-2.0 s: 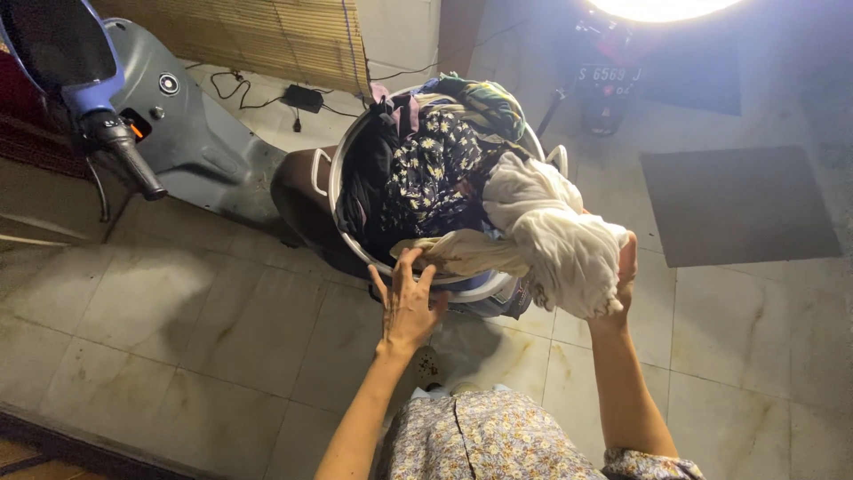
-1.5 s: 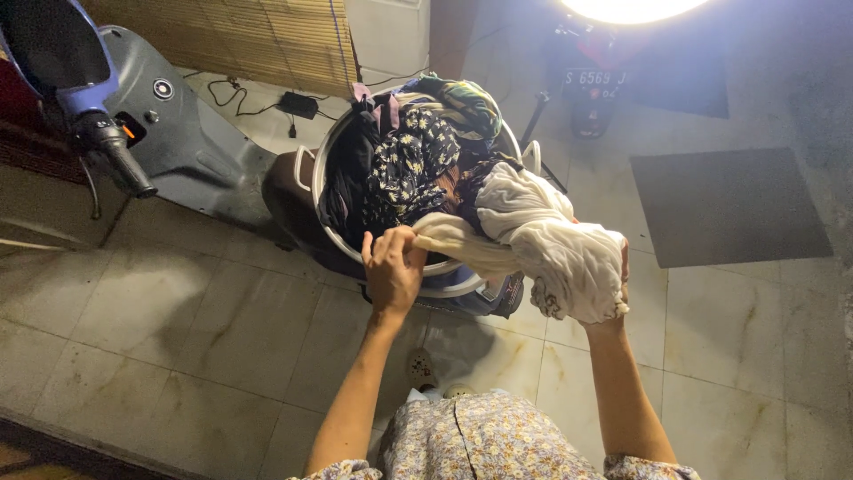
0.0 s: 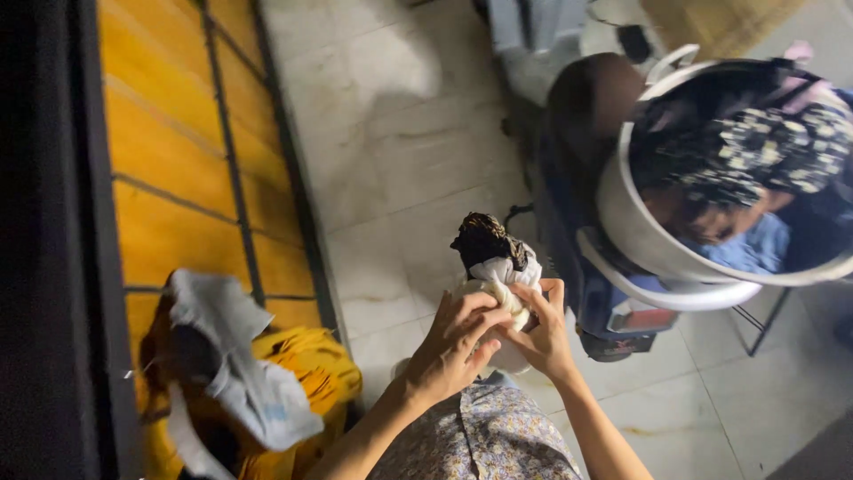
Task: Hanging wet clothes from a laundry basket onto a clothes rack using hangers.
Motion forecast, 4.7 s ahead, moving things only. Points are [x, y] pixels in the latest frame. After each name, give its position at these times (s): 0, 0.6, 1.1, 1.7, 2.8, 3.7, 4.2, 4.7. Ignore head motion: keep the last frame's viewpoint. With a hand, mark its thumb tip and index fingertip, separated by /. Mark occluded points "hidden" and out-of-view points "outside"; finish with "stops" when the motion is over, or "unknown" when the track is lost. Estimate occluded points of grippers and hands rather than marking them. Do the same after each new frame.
cream and white wet garment bundle: [498, 280] [470, 297] [464, 298] [472, 300] [473, 294] [479, 276] [476, 283] [472, 291]
light grey garment on a hanger: [240, 353] [278, 327] [275, 320] [261, 289] [106, 184] stops
left hand: [499, 346]/[505, 317] [322, 351]/[298, 331] [306, 338]/[287, 325] [308, 318]/[285, 294] [407, 307]/[395, 284] [418, 316]/[406, 299] stops
right hand: [498, 327]/[512, 286] [473, 322]/[480, 283] [471, 325]/[473, 285] [475, 325]/[481, 288] [482, 323]/[487, 286] [485, 299]/[486, 263] [484, 302]/[484, 266] [484, 313]/[481, 275]

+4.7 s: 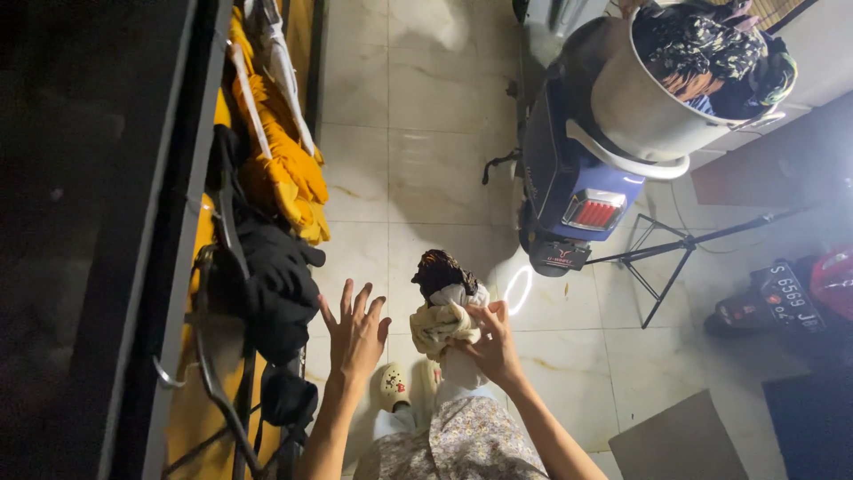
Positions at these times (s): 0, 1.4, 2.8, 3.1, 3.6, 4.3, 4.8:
black plastic hanger: hidden [144, 448] [278, 312] [272, 308] [273, 313] [288, 306] [301, 318]
left hand: [386, 320]/[379, 301] [377, 342]/[364, 324] [300, 354]/[282, 326] [290, 337]/[272, 336] [280, 340]/[272, 326] [306, 342]/[288, 317] [338, 345]/[307, 324]
right hand: [449, 342]/[463, 307] [451, 336]/[456, 300] [446, 326]/[452, 292] stops

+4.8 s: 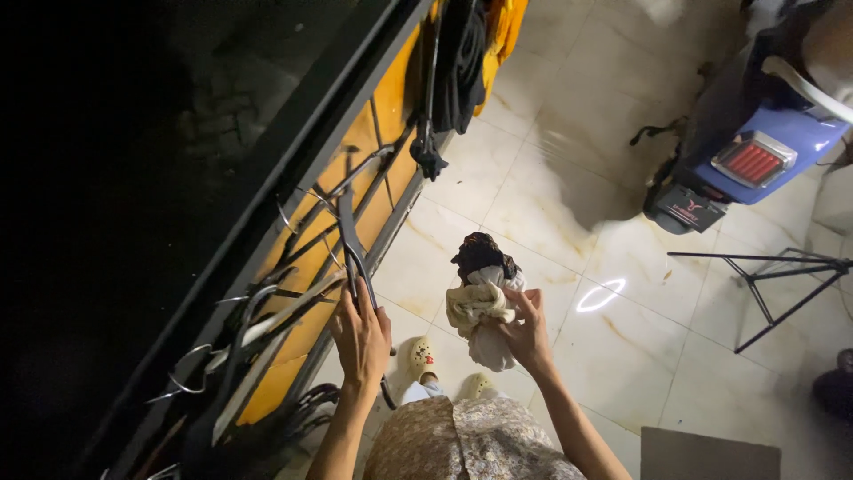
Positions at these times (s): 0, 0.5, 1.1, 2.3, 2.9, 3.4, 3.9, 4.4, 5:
cream and white wet garment bundle: [482, 300] [495, 301] [514, 303] [553, 340] [563, 300] [617, 263] [684, 177] [740, 79] [720, 98]
black plastic hanger: [353, 273] [358, 298] [424, 288] [562, 270] [566, 223] [604, 185] [646, 77] outside outside
left hand: [381, 307]/[358, 279] [397, 306]/[360, 289] [441, 318]/[424, 284] [517, 298]/[528, 280] [522, 253]/[532, 234] [565, 225]/[565, 204] [621, 129]/[610, 110] [642, 41]/[631, 20] [644, 33]/[636, 11]
right hand: [485, 318]/[501, 287] [495, 322]/[512, 292] [515, 320]/[531, 295] [561, 351]/[584, 348] [586, 317]/[605, 314] [634, 286]/[656, 282] [708, 195]/[731, 188] [790, 101]/[814, 98] [792, 125]/[827, 150]

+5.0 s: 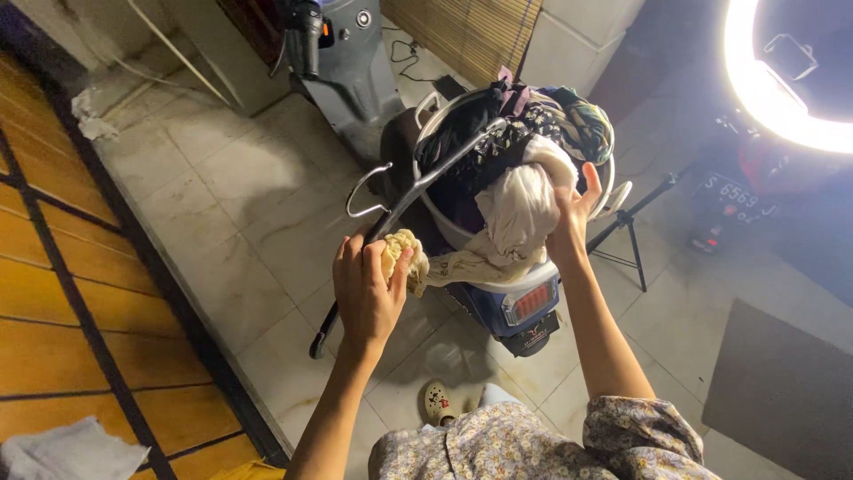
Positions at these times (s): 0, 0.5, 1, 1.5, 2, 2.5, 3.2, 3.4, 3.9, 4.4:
cream and white wet garment bundle: [507, 224] [499, 243] [497, 249] [487, 242] [480, 254] [514, 241] [514, 233] [510, 231] [501, 244] [499, 252]
black plastic hanger: [396, 213] [405, 216] [413, 219] [416, 224] [422, 231] [422, 236] [458, 225] [446, 238] [475, 227] [469, 262]
left hand: [409, 252]/[382, 244] [410, 257]/[388, 248] [415, 261]/[393, 252] [417, 262]/[397, 254] [417, 268]/[397, 261] [429, 270]/[417, 255] [428, 276]/[411, 258] [435, 281]/[411, 258] [400, 314]/[389, 257] [383, 298]/[383, 283]
right hand: [561, 188]/[583, 165] [544, 215]/[569, 192] [544, 244]/[560, 223] [565, 227]/[556, 200] [567, 248]/[568, 231] [467, 238]/[480, 193] [451, 284]/[470, 259] [425, 296]/[452, 263] [470, 284]/[477, 267] [458, 313]/[474, 285]

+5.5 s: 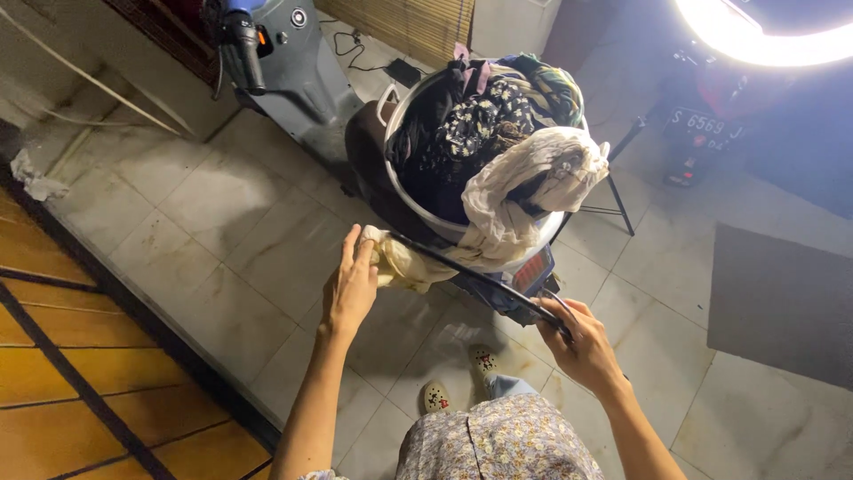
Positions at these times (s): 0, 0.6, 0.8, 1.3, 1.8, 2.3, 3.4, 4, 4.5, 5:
cream and white wet garment bundle: [486, 227] [467, 214] [467, 220] [468, 225] [463, 223] [469, 234] [468, 240] [450, 252] [452, 253] [440, 266]
black plastic hanger: [520, 299] [473, 304] [479, 292] [481, 295] [517, 273] [557, 272] [552, 293] [517, 309] [485, 312] [478, 297]
left hand: [370, 267]/[369, 239] [392, 281]/[392, 235] [426, 293]/[426, 245] [448, 289]/[442, 240] [451, 305]/[448, 285] [402, 232]/[399, 233] [383, 219]/[373, 216] [363, 232]/[362, 233] [390, 259]/[391, 263] [435, 293]/[433, 279]
right hand: [540, 323]/[539, 300] [492, 321]/[480, 297] [486, 310]/[478, 289] [487, 310]/[485, 300] [516, 286]/[511, 276] [548, 284]/[546, 281] [545, 301]/[544, 298] [524, 322]/[527, 309] [501, 324]/[500, 311] [486, 312]/[490, 300]

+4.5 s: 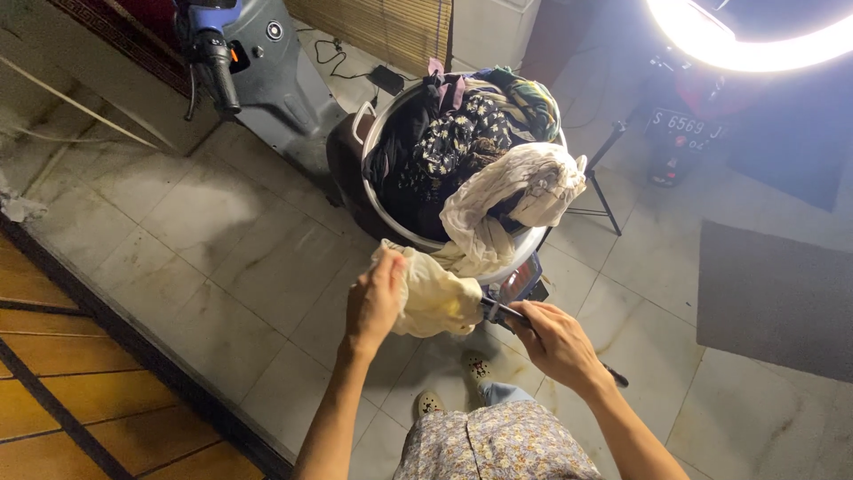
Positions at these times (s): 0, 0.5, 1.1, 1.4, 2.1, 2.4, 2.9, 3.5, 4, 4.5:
cream and white wet garment bundle: [460, 253] [449, 267] [453, 273] [462, 284] [494, 267] [493, 273] [461, 257] [470, 259] [473, 271] [488, 275]
black plastic hanger: [496, 311] [488, 296] [512, 340] [557, 348] [619, 366] [605, 357] [539, 328] [490, 265] stops
left hand: [399, 263]/[401, 267] [444, 294]/[442, 281] [428, 313]/[427, 294] [414, 280]/[410, 277] [446, 258]/[426, 242] [468, 283]/[477, 264] [516, 325]/[521, 314] [480, 283]/[465, 263] [481, 279]/[462, 255] [477, 273]/[467, 257]
right hand: [513, 323]/[511, 310] [497, 311]/[500, 299] [501, 346]/[490, 313] [541, 350]/[540, 329] [582, 359]/[603, 343] [570, 349]/[588, 339] [529, 325]/[537, 315] [510, 325]/[530, 313] [518, 335]/[525, 327] [567, 355]/[586, 349]

